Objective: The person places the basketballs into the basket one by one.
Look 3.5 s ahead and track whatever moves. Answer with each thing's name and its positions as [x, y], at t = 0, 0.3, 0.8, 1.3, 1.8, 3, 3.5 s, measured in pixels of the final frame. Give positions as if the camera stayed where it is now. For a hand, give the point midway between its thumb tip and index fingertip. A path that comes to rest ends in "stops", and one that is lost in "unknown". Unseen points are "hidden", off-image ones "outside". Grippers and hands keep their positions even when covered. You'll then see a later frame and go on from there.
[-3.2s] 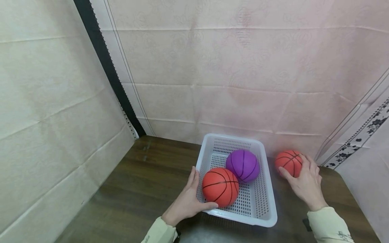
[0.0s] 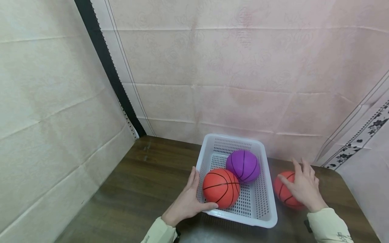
orange-red mini basketball: [291, 190] [293, 192] [295, 193] [299, 189] [299, 179] [249, 161] [249, 169]
right hand: [285, 167] [286, 172] [289, 176] [295, 172] [297, 164] [252, 156] [254, 161]

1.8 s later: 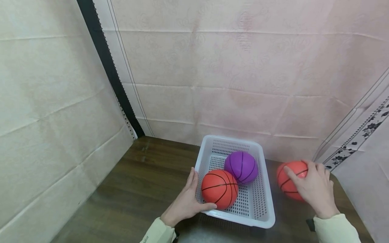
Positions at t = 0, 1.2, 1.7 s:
orange-red mini basketball: [296, 180] [247, 162] [248, 169]
right hand: [294, 165] [250, 157] [252, 162]

